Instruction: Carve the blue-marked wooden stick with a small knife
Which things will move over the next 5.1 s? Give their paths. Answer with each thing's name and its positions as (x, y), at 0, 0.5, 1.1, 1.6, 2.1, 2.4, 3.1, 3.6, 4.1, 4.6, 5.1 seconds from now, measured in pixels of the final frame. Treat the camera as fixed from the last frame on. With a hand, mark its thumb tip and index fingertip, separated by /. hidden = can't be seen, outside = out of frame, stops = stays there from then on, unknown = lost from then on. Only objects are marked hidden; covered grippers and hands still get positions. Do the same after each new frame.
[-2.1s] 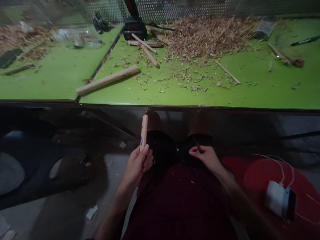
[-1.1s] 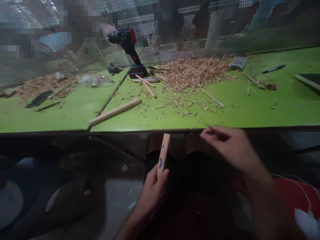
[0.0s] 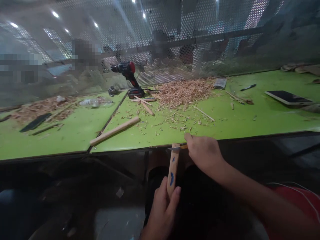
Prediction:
blue-marked wooden stick: (172, 177) (177, 183) (156, 158) (164, 165) (186, 170) (178, 162) (176, 166) (172, 168) stops
small carving knife: (183, 147) (192, 135) (181, 169) (199, 162) (201, 139) (185, 162) (184, 177) (179, 179) stops
left hand: (177, 187)/(177, 189) (180, 191)/(175, 190) (162, 165)/(166, 168) (164, 168)/(159, 160) (188, 185)/(192, 187) (178, 169)/(183, 175) (184, 178)/(181, 180) (184, 179)/(181, 180) (182, 177)/(179, 182) stops
right hand: (195, 144)/(188, 143) (200, 132)/(195, 135) (171, 168)/(170, 170) (188, 161)/(186, 167) (190, 139)/(188, 141) (190, 167)/(180, 162) (191, 182)/(180, 173) (188, 182)/(179, 173) stops

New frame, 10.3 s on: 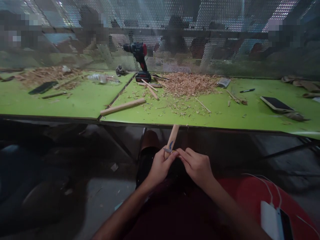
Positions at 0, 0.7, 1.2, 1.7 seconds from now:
blue-marked wooden stick: (170, 144) (168, 143) (164, 152) (163, 161)
small carving knife: (174, 152) (177, 149) (234, 159) (230, 164)
left hand: (177, 151)/(173, 156) (178, 149)/(174, 153) (169, 156)/(164, 164) (169, 165)/(165, 169)
right hand: (180, 155)/(177, 150) (181, 153)/(177, 148) (228, 157)/(219, 161) (216, 161)/(207, 161)

